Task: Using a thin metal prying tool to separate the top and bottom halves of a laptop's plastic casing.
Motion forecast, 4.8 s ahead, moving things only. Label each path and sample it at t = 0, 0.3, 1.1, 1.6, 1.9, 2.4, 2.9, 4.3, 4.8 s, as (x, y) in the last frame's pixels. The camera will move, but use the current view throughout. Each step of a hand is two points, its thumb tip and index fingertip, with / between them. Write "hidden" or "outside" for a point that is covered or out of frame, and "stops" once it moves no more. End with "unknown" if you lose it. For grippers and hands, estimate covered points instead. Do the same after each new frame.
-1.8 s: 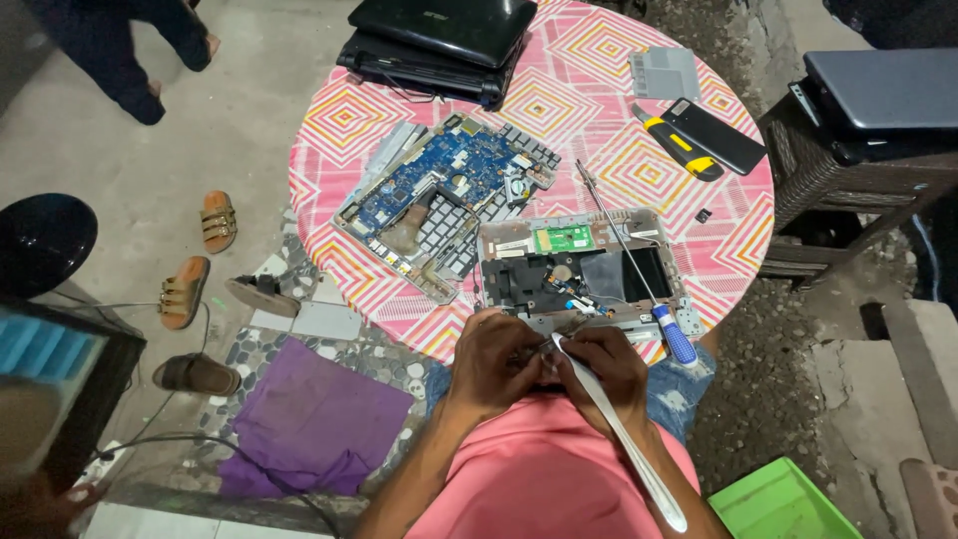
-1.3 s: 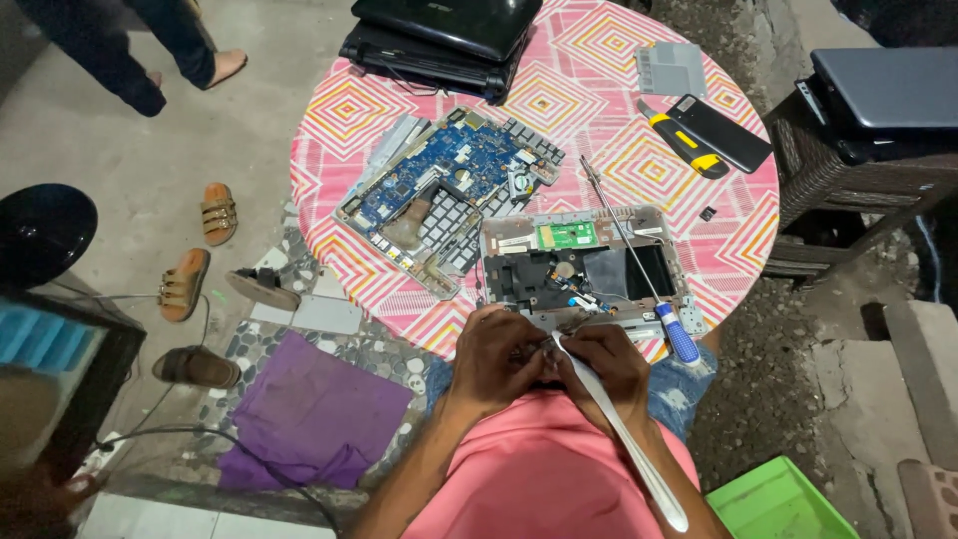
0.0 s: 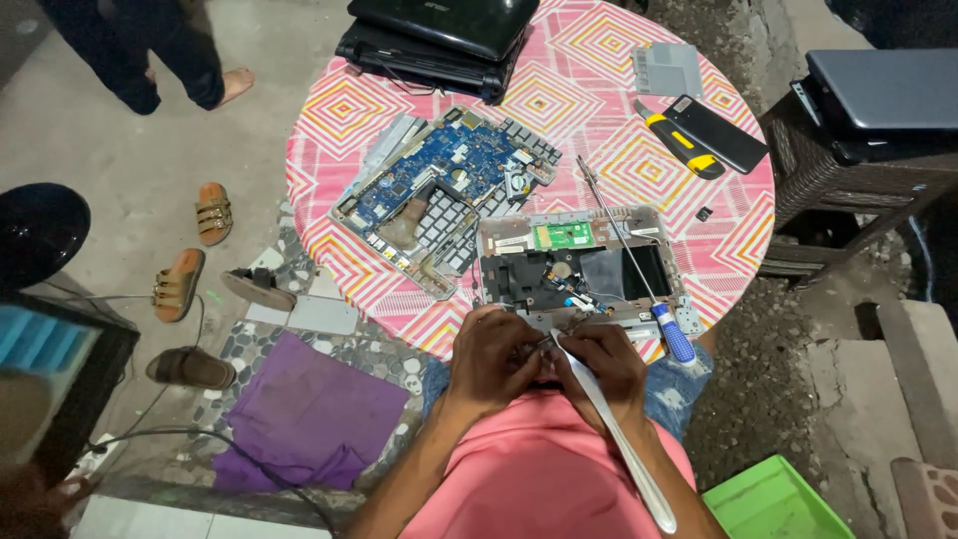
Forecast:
long silver metal prying tool: (614, 431) (617, 429) (648, 423) (659, 420) (657, 415) (623, 409) (621, 400) (631, 409) (630, 410)
thin metal hinge bracket: hidden hidden (514, 296) (528, 290) (524, 287) (526, 267) (541, 279) (535, 291) (532, 301)
left hand: (541, 352)/(540, 337) (541, 352)/(538, 340) (503, 327)/(500, 316) (532, 348)/(506, 330) (529, 331)/(516, 325) (511, 284)/(510, 267) (533, 298)/(531, 278) (508, 281)/(514, 283) (500, 285)/(503, 272)
right hand: (554, 347)/(560, 341) (560, 343)/(566, 340) (602, 343)/(603, 334) (609, 337)/(610, 332) (614, 341)/(612, 329) (581, 347)/(584, 333) (582, 349)/(583, 335) stops

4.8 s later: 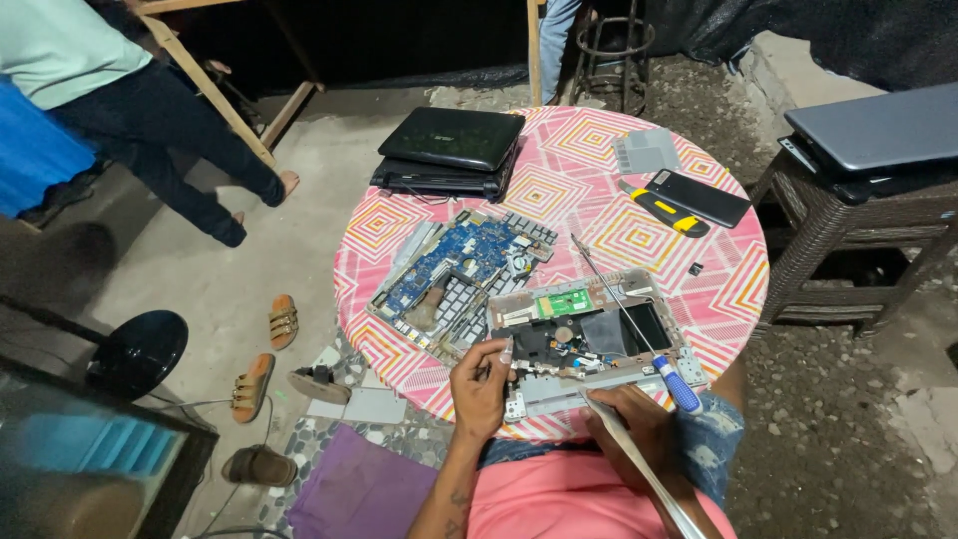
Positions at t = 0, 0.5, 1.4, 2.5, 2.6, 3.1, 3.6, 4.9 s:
long silver metal prying tool: (641, 466) (643, 465) (647, 471) (638, 472) (636, 472) (643, 471) (658, 451) (658, 449)
left hand: (505, 355)/(508, 343) (514, 358)/(519, 343) (536, 378)/(547, 360) (549, 440)/(550, 422) (559, 455)/(556, 427) (572, 458)/(570, 418) (566, 457)/(566, 420) (560, 444)/(553, 429)
right hand: (589, 410)/(588, 401) (592, 410)/(592, 400) (589, 412)/(591, 398) (575, 405)/(578, 392) (573, 403)/(577, 390) (570, 400)/(573, 392) (589, 405)/(592, 392) (595, 415)/(591, 408)

